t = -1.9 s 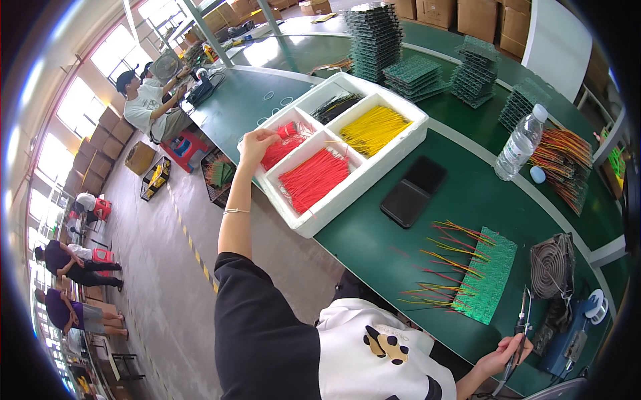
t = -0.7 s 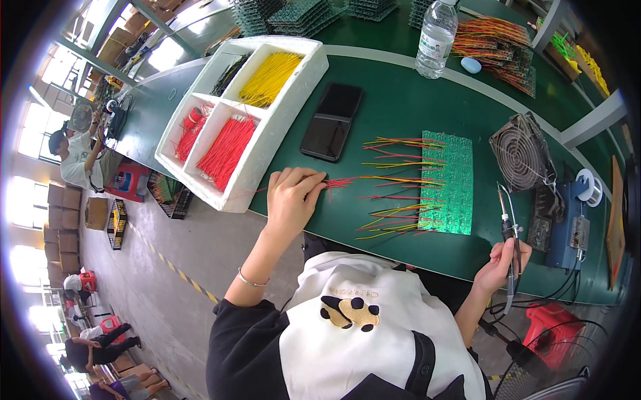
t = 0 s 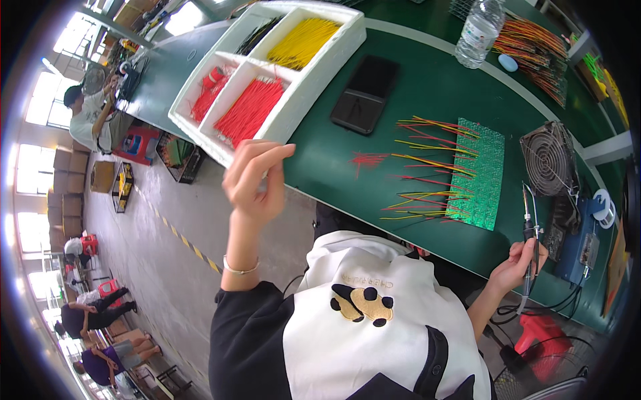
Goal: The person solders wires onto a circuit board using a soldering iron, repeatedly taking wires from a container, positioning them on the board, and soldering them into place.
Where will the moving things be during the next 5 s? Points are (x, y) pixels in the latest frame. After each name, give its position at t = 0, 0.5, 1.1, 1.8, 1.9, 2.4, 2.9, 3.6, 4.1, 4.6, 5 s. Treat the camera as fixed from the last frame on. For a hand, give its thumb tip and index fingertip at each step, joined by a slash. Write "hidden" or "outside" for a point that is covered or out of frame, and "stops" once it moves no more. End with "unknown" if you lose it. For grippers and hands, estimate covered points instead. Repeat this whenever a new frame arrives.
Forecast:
soldering iron: (530, 235) (534, 233) (537, 249) (534, 248) (535, 247) (528, 244) (525, 239) (516, 239) stops
left hand: (275, 154)/(283, 147) outside (321, 205)/(321, 197) (364, 138)/(361, 138) (358, 134)/(356, 132) (427, 113)/(429, 111) (471, 127)/(470, 125) (489, 161)/(492, 160) (487, 174)/(488, 171) stops
right hand: (533, 240)/(531, 243) (536, 236)/(534, 241) (540, 242)/(536, 248) (538, 241)/(534, 246) (536, 240)/(533, 245) (528, 239)/(526, 243) (522, 233)/(526, 233) (514, 229)/(516, 233) (509, 229)/(513, 232) stops

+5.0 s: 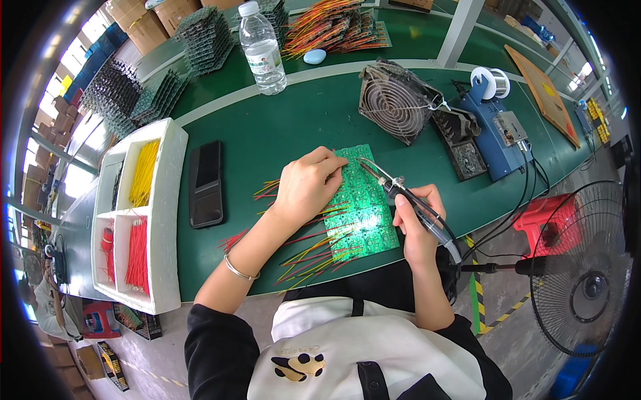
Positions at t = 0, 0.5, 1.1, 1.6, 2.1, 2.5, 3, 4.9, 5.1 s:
soldering iron: (411, 202) (412, 202) (409, 205) (409, 204) (416, 201) (414, 202) (417, 198) (412, 232) (411, 231)
short red wire: (349, 164) (349, 166) (350, 166) (350, 165) (349, 164) (343, 166) (335, 167) stops
left hand: (339, 169)/(342, 165) (340, 168)/(341, 164) (342, 169)/(343, 165) (341, 169)/(343, 165) (342, 169)/(343, 165) (330, 169)/(333, 155) (225, 255)/(220, 235) (341, 196)/(342, 191) (340, 194)/(342, 189)
right hand: (399, 197)/(407, 199) (401, 197)/(410, 199) (399, 198)/(407, 202) (400, 198)/(407, 203) (410, 195)/(416, 201) (406, 195)/(414, 197) (412, 194)/(418, 198) (405, 229)/(414, 233) (405, 227)/(413, 230)

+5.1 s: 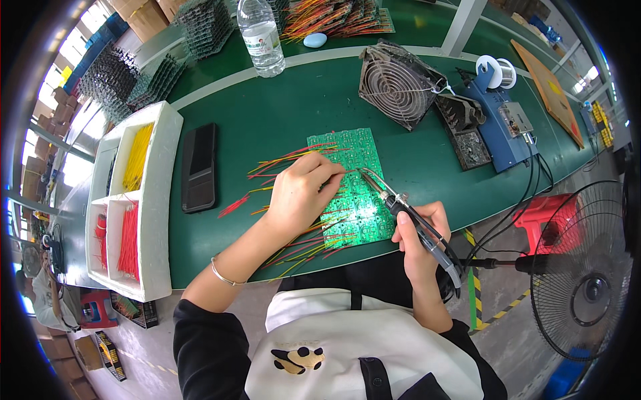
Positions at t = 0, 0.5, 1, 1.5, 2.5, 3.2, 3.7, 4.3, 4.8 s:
soldering iron: (411, 218) (410, 216) (411, 216) (412, 215) (422, 209) (424, 220) (429, 222) (431, 228) (423, 232)
left hand: (337, 178)/(339, 173) (338, 177)/(339, 171) (338, 177)/(340, 171) (339, 176)/(341, 171) (232, 210)/(231, 205) (233, 200)/(231, 197) (227, 198)/(225, 200) (254, 197)/(251, 196) (346, 197)/(348, 194)

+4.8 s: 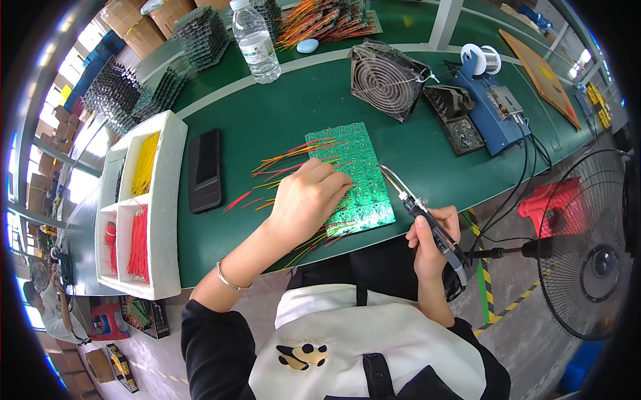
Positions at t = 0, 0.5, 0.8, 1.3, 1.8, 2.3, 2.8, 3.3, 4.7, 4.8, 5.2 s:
soldering iron: (422, 218) (415, 222) (412, 224) (411, 224) (418, 222) (422, 217) (417, 200) (423, 189) (421, 203) (419, 206) (415, 210)
green circuit board with wires: (350, 178) (350, 178) (350, 178) (350, 178) (350, 178) (348, 176) (333, 153) stops
short red wire: (354, 185) (354, 185) (353, 185) (355, 186) (357, 184) (349, 176) (340, 167) (332, 158) stops
short red wire: hidden hidden hidden hidden hidden hidden hidden hidden (323, 166) (332, 176) (348, 176)
left hand: (345, 188)/(346, 185) (345, 190)/(348, 185) (344, 190)/(347, 185) (345, 190)/(348, 185) (346, 189)/(348, 186) (362, 223)/(361, 176) (350, 192)/(338, 143) (241, 202)/(237, 198) (318, 169)/(320, 157) (324, 173)/(324, 166) (337, 179)/(345, 174)

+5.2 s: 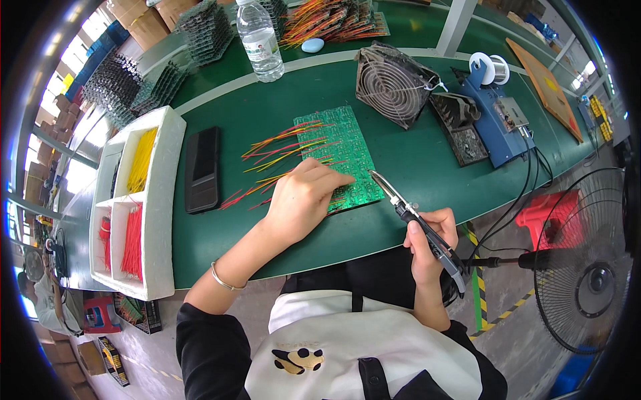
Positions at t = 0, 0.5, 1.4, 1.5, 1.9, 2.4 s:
soldering iron: (416, 221) (411, 226) (403, 228) (402, 228) (409, 229) (426, 219)
short red wire: (350, 183) (348, 183) (348, 182) (348, 182) (350, 182) (337, 184)
left hand: (338, 186)/(347, 180) (339, 190)/(344, 183) (337, 192)/(342, 184) (338, 192)/(342, 184) (339, 192)/(342, 186) (308, 184)/(308, 174)
right hand: (411, 223)/(421, 220) (406, 226)/(418, 222) (399, 226)/(408, 226) (398, 227)/(408, 229) (404, 228)/(413, 227) (427, 221)/(434, 219)

